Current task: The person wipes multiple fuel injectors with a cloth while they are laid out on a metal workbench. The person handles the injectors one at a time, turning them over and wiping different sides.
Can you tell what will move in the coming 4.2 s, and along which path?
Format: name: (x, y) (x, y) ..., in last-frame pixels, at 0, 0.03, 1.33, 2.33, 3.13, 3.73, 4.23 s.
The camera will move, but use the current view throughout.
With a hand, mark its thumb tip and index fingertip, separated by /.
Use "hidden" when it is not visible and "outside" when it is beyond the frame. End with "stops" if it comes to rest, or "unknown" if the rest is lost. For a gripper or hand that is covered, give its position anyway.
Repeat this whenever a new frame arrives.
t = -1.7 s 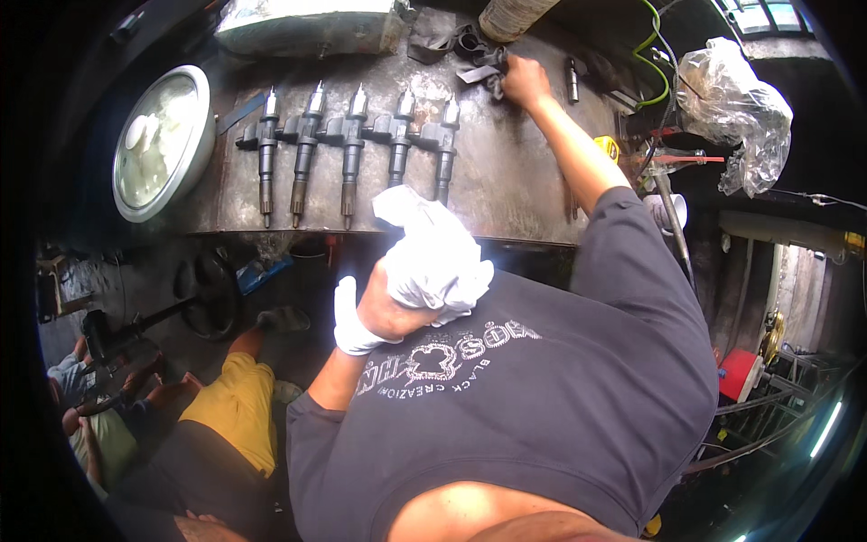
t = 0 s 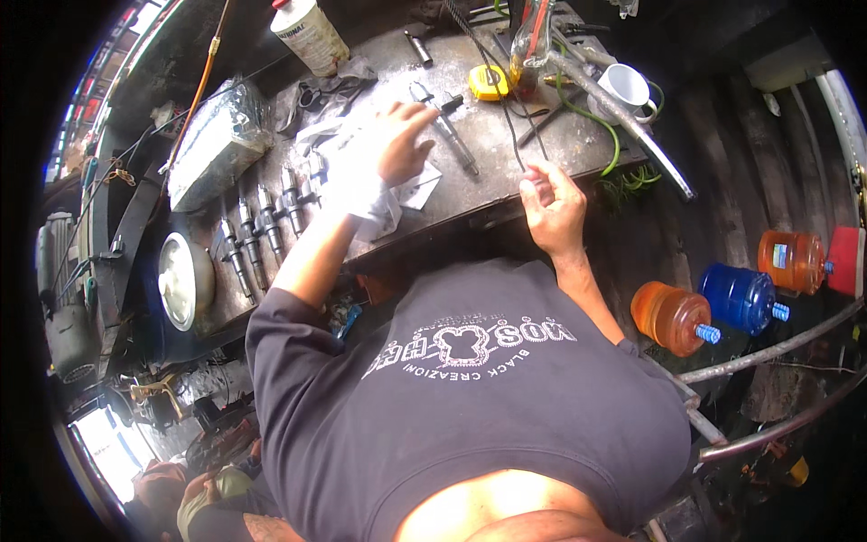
white cloth: (363, 169) (362, 169) (394, 154) (392, 156) (374, 174) (404, 164) (384, 204)
dark metal fuel injector: (447, 129) (447, 129) (398, 23) (411, 36) (377, 82) (349, 139) (352, 134)
metal pump lever: (626, 122) (626, 122) (601, 122) (584, 134) (614, 118) stops
left hand: (427, 140)/(435, 113) (427, 139)/(442, 114) outside (379, 10)/(413, 13) (342, 54)/(380, 53) (318, 121)/(353, 111) (318, 116)/(356, 96)
right hand: (527, 181)/(531, 165) (528, 182)/(532, 166) (630, 182)/(643, 177) (600, 196)/(614, 192) (576, 135)/(586, 113) (449, 131)/(435, 114) (401, 153)/(386, 139)

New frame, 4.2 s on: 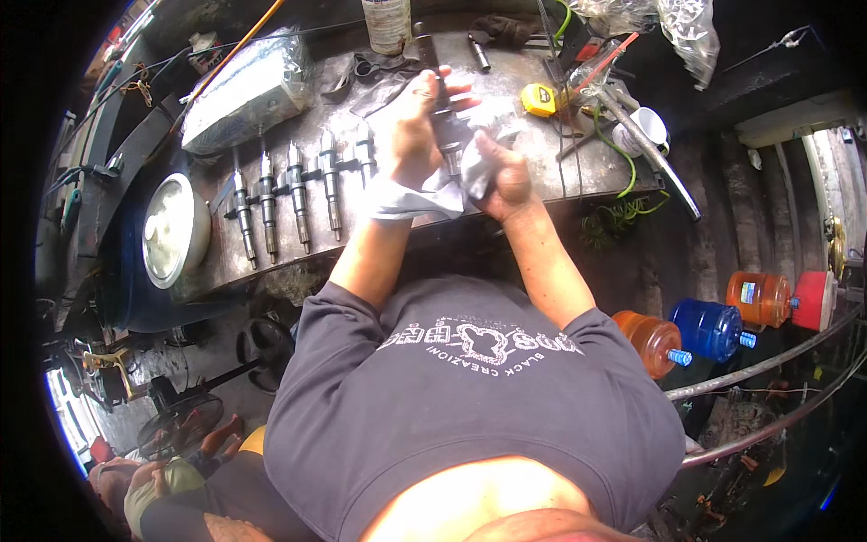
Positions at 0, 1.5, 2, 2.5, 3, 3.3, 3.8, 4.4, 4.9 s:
white cloth: (454, 179) (462, 177) (448, 179) (455, 179) (458, 176) (462, 157) (469, 188) (461, 215) (446, 216)
dark metal fuel injector: (439, 106) (439, 148) (434, 143) (457, 155) (473, 135) (474, 127) (518, 123) (482, 131) (472, 146)
left hand: (420, 76)/(450, 74) (459, 132)/(464, 132) (449, 119)/(458, 119) (477, 107)/(475, 112) (473, 94)/(466, 100) (498, 111)/(487, 105) (457, 152)/(473, 142) (497, 185)/(489, 151) (525, 198)/(501, 173)
right hand: (485, 135)/(467, 121) (469, 221)/(473, 181) (535, 181)/(491, 166) (490, 209)/(468, 200) (472, 216)/(447, 190) (450, 188)/(451, 152) (508, 220)/(488, 200) (495, 222)/(485, 204) (482, 239)/(461, 221)

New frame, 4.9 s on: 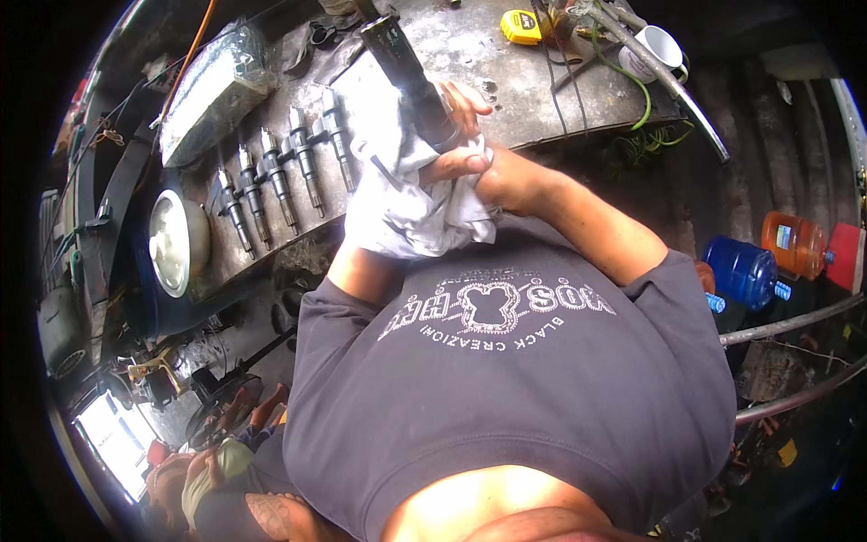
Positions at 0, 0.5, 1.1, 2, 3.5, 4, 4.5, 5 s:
white cloth: (406, 183) (408, 169) (452, 180) (397, 172) (350, 202) (333, 190) (349, 191) (415, 194)
dark metal fuel injector: (423, 98) (413, 85) (385, 104) (365, 108) (344, 122) (340, 122) (359, 121) (375, 130)
left hand: (491, 149)/(458, 123) (472, 133)/(456, 103) (460, 174)/(463, 141) (429, 124)/(428, 96) (330, 151)/(296, 140) (331, 161)/(304, 141) (339, 155)/(315, 136) (355, 150)/(331, 131)
right hand: (457, 199)/(433, 181) (452, 165)/(448, 138) (483, 111)/(479, 110) (470, 203)/(425, 119) (359, 191)/(347, 161) (355, 204)/(336, 159) (373, 191)/(352, 170) (503, 139)/(450, 116)

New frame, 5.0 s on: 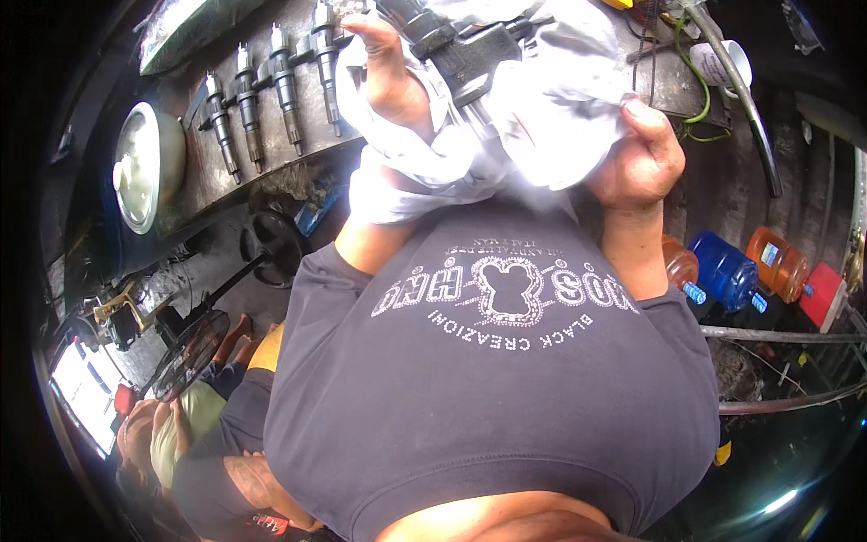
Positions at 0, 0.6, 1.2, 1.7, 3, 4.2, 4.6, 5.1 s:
white cloth: (494, 129) (490, 133) (499, 109) (500, 83) (478, 63) (531, 26) (531, 39) (500, 49)
dark metal fuel injector: (440, 41) (478, 40) (598, 22) (570, 5) (491, 15) outside (544, 5) (536, 26)
left hand: (407, 59)/(381, 30) (444, 64)/(418, 29) (462, 86)/(459, 48) (535, 62)/(502, 18) (544, 31)/(552, 14) outside outside outside
right hand: (640, 109)/(585, 58) (512, 157)/(507, 109) (567, 129)/(549, 79) (556, 148)/(533, 85) (496, 112)/(487, 86) (499, 110)/(477, 61) (575, 133)/(541, 87) (636, 69)/(633, 60)

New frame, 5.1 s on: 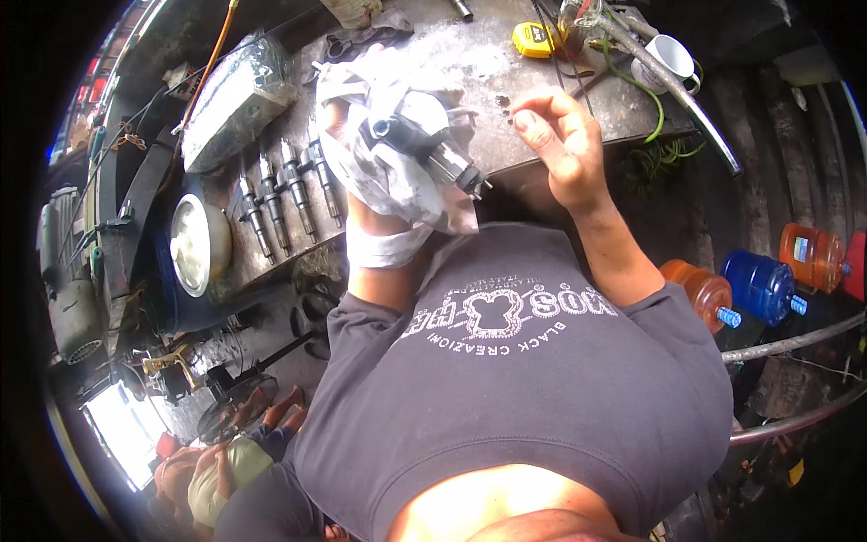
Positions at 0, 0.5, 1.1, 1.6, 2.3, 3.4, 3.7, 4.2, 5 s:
white cloth: (386, 156) (410, 150) (406, 160) (427, 165) (429, 159) (438, 175) (445, 171) (454, 181) (433, 175)
dark metal fuel injector: (406, 129) (393, 163) (400, 180) (410, 184) hidden (436, 96) (446, 86) (426, 128) (393, 121)
left hand: (383, 94)/(387, 51) (375, 110)/(381, 64) (350, 139)/(392, 88) (418, 142)/(416, 97) (430, 134)/(421, 114) (403, 133)/(425, 114) (456, 161)/(460, 144) (379, 160)/(433, 112) (411, 121)/(412, 115)
right hand: (519, 120)/(521, 111) (498, 160)/(486, 154) (466, 200)/(454, 193) (481, 193)/(462, 211) (479, 162)/(457, 173) (480, 160)/(470, 154) (499, 144)/(487, 145) (521, 155)/(473, 163) (485, 156)/(490, 132)

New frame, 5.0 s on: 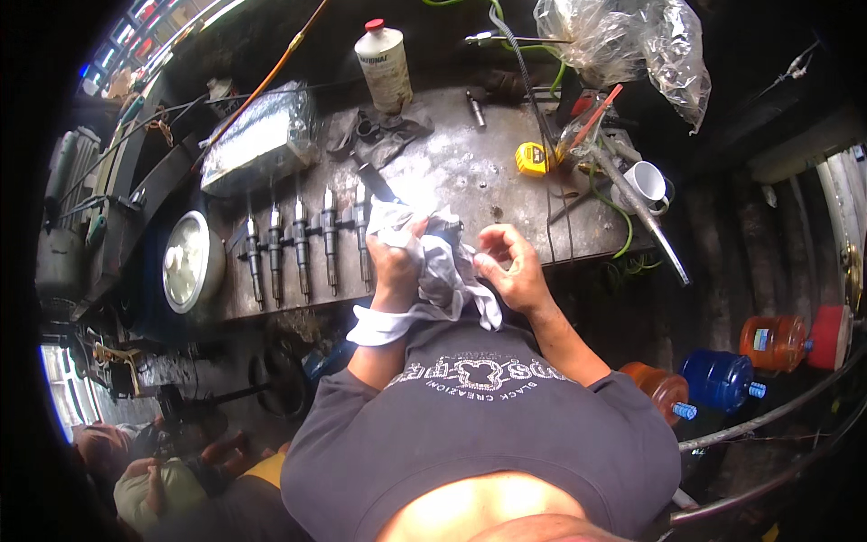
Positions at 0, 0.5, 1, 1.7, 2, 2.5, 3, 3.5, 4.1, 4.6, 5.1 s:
white cloth: (431, 271) (420, 258) (402, 240) (402, 238) (351, 218) (419, 243) (406, 250) (403, 294) (412, 288) (403, 234) (433, 249)
dark metal fuel injector: (406, 217) (436, 211) (433, 234) (433, 242) (443, 252) (472, 237) (479, 257) (485, 301) (480, 304) (493, 256) (488, 267)
left hand: (422, 220)/(424, 215) (427, 219)/(437, 236) (394, 204)/(418, 198) (407, 212)/(419, 214) (295, 185)/(340, 178) (413, 241)/(420, 205) (391, 237)/(399, 210) (415, 318)/(420, 285) (418, 318)/(423, 282) (391, 213)/(392, 199) (449, 249)/(468, 229)
right hand: (476, 261)/(483, 241) (451, 277)/(451, 239) (446, 298)/(465, 246) (459, 318)/(458, 268) (458, 323)/(464, 272) (480, 312)/(493, 257) (514, 299)/(515, 267) (541, 325)/(527, 296) (532, 329)/(516, 298) (513, 312)/(526, 276) (498, 330)/(520, 286)

